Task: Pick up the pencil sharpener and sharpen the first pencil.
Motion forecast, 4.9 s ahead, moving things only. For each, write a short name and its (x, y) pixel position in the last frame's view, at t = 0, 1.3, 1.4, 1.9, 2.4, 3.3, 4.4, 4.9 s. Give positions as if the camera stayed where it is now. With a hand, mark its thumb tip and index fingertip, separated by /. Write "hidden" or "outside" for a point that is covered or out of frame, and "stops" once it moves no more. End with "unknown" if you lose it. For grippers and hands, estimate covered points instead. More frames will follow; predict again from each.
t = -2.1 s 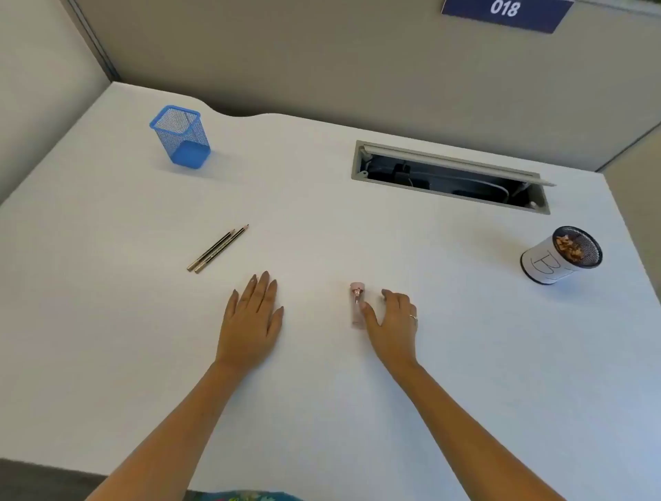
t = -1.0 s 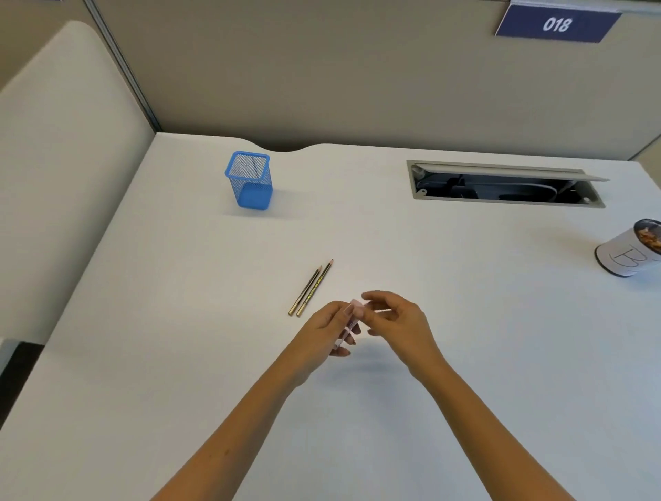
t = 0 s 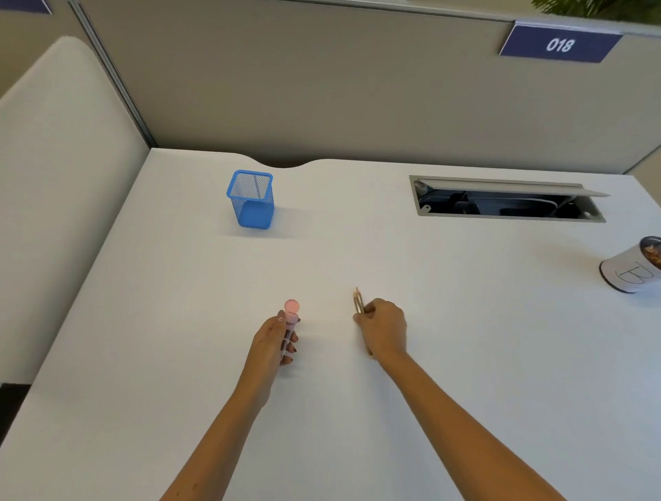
pink pencil sharpener head: (291, 316) (538, 341) (563, 348) (606, 338) (596, 335) (575, 335) (547, 318) (567, 327)
clear sharpener shavings container: (286, 340) (525, 353) (547, 358) (583, 344) (579, 341) (548, 335) hidden (550, 337)
black and gold pencil: (360, 308) (593, 335) (602, 340) (654, 348) (657, 341) (623, 345) (642, 327) (643, 329)
left hand: (283, 315)/(295, 328) (549, 323)/(554, 351) (580, 330)/(577, 359) (639, 346)/(608, 343) (613, 344)/(604, 342) (600, 343)/(576, 339) (558, 315)/(560, 330) (586, 313)/(584, 341)
right hand: (359, 315)/(364, 316) (584, 328)/(577, 324) (601, 328)/(593, 327) (644, 346)/(635, 351) (651, 327)/(636, 333) (613, 340)/(594, 341) (630, 325)/(626, 332) (631, 324)/(625, 316)

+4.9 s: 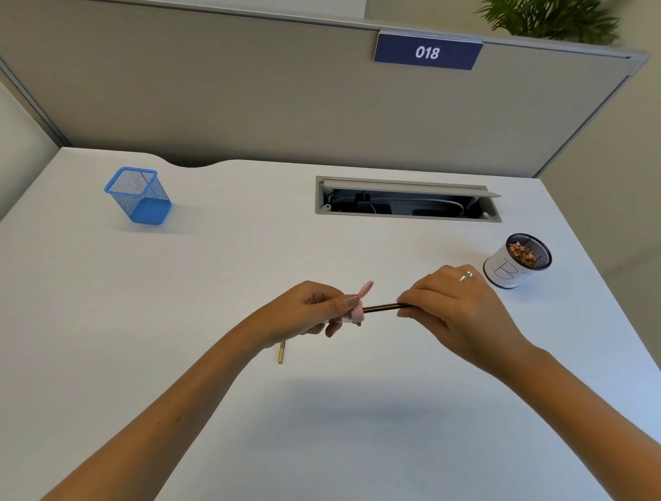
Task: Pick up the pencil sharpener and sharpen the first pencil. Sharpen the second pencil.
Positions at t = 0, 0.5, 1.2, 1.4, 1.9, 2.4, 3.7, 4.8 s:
pink pencil sharpener head: (356, 310) (363, 312) (268, 301) (251, 306) (257, 312) (261, 316) (321, 303) (379, 304)
clear sharpener shavings container: (339, 319) (340, 311) hidden hidden hidden hidden (302, 300) (358, 304)
black and gold pencil: (393, 307) (389, 314) (374, 308) (357, 315) (347, 313) (349, 327) stops
black and gold pencil: (282, 351) (282, 351) (282, 351) (282, 351) (282, 351) (280, 320) (326, 306) hidden
left hand: (357, 295)/(363, 322) (364, 316)/(363, 313) (263, 297)/(277, 311) (250, 306)/(260, 315) (253, 313)/(261, 324) (265, 315)/(263, 335) (320, 302)/(323, 306) (378, 310)/(374, 301)
right hand: (401, 305)/(404, 298) (397, 307)/(397, 321) (379, 314)/(375, 315) (359, 319)/(354, 322) (340, 312)/(350, 310) (291, 328)/(297, 338) (344, 310)/(345, 305) (389, 299)/(399, 325)

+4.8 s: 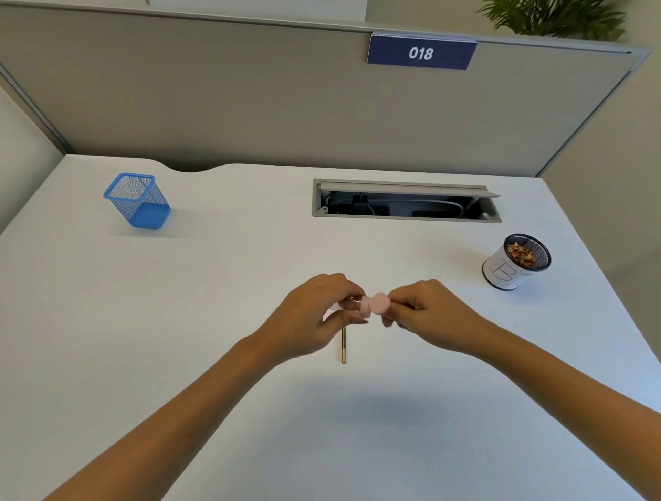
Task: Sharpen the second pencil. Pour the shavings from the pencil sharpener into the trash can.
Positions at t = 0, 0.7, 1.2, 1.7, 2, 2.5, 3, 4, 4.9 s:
pink pencil sharpener head: (367, 307) (338, 289) (328, 310) (343, 314) (352, 319) (331, 300) (304, 315) (353, 312) (517, 252)
clear sharpener shavings container: (346, 307) hidden hidden hidden (333, 323) (308, 313) (302, 338) (350, 338) (507, 278)
black and gold pencil: hidden (395, 302) (368, 306) (358, 312) (375, 313) (393, 324) (361, 326) hidden (367, 307)
left hand: (366, 313)/(363, 304) (336, 287)/(342, 298) (321, 303)/(333, 322) (343, 304)/(348, 326) (351, 323)/(348, 317) (327, 304)/(331, 303) (302, 314)/(310, 327) (354, 313)/(355, 290) (501, 250)/(520, 235)
right hand: (376, 302)/(386, 327) (394, 302)/(392, 314) (369, 309)/(365, 303) (369, 307)/(365, 310) (367, 315)/(371, 333) (384, 310)/(388, 335) (362, 319)/(359, 320) (351, 329)/(349, 317) (515, 258)/(501, 255)

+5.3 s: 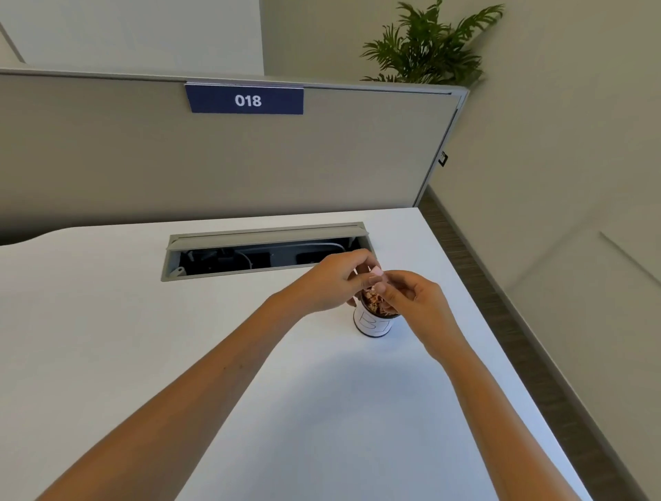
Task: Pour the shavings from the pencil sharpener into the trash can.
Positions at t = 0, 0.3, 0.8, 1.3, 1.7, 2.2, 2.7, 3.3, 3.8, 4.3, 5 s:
pink pencil sharpener head: (376, 273) (386, 272) (387, 273) (356, 275) (361, 286) (366, 281) (381, 269) (385, 272) (387, 268) (387, 271) (380, 262)
clear sharpener shavings container: (354, 325) (375, 308) (404, 285) (402, 285) (393, 279) (393, 279) (388, 287) (402, 277) (400, 280) (397, 283) (405, 277)
left hand: (379, 271)/(377, 273) (385, 270)/(385, 272) (392, 272)/(392, 271) (355, 271)/(364, 277) (360, 284)/(368, 289) (357, 284)/(371, 280) (377, 270)/(385, 268) (393, 273)/(391, 257) (393, 277)/(390, 255) (391, 277)/(393, 261) (377, 262)/(390, 260)
right hand: (377, 284)/(376, 274) (387, 280)/(380, 273) (398, 286)/(394, 279) (399, 291)/(411, 261) (391, 284)/(402, 265) (390, 283)/(405, 257) (387, 290)/(386, 265) (401, 282)/(408, 247) (407, 281)/(396, 255) (407, 287)/(392, 262) (403, 281)/(419, 254)

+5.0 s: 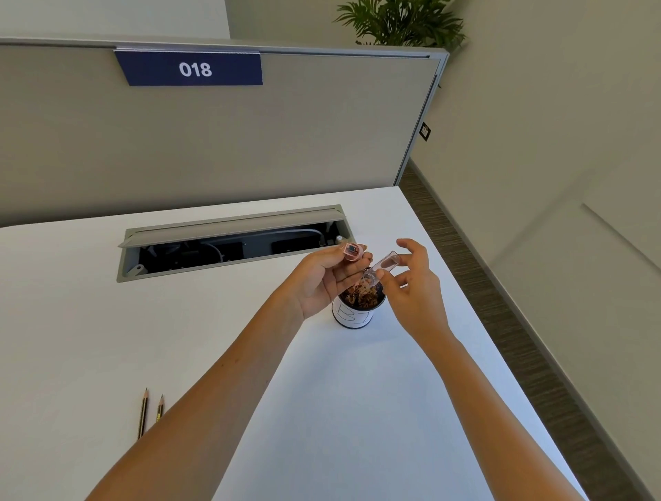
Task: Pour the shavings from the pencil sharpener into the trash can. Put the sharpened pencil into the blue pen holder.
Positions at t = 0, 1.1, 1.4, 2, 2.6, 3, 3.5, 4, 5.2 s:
pink pencil sharpener head: (353, 251) (361, 256) (353, 253) (356, 270) (288, 320) (115, 403) outside outside (43, 411)
clear sharpener shavings container: (382, 267) (378, 260) (380, 257) (382, 277) (308, 343) (126, 450) outside outside (37, 443)
left hand: (350, 251)/(364, 249) (373, 260)/(362, 239) (361, 250)/(361, 240) (361, 269)/(366, 266) (290, 322)/(296, 298) (129, 417)/(144, 366) outside outside (1, 460)/(11, 421)
right hand: (380, 270)/(396, 240) (383, 269)/(370, 237) (383, 256)/(394, 228) (382, 284)/(390, 267) (330, 322)/(317, 347) (179, 401)/(154, 477) outside outside (127, 440)/(175, 418)

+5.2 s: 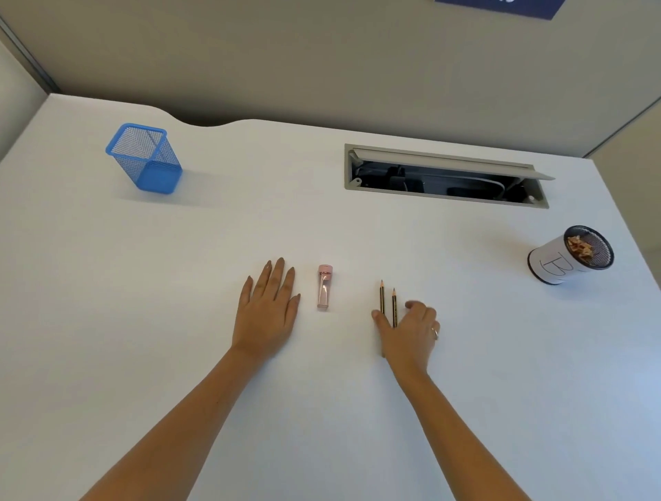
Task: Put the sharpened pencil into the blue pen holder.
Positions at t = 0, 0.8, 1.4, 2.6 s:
black and gold pencil: (382, 309) (379, 290) (183, 165) (130, 136)
black and gold pencil: (395, 312) (384, 289) (194, 155) (154, 143)
left hand: (292, 298)/(287, 273) (298, 299)/(293, 280) (179, 188)/(194, 193) (147, 161)/(109, 94)
right hand: (377, 313)/(407, 308) (386, 301)/(387, 302) (175, 160)/(175, 156) (136, 129)/(159, 136)

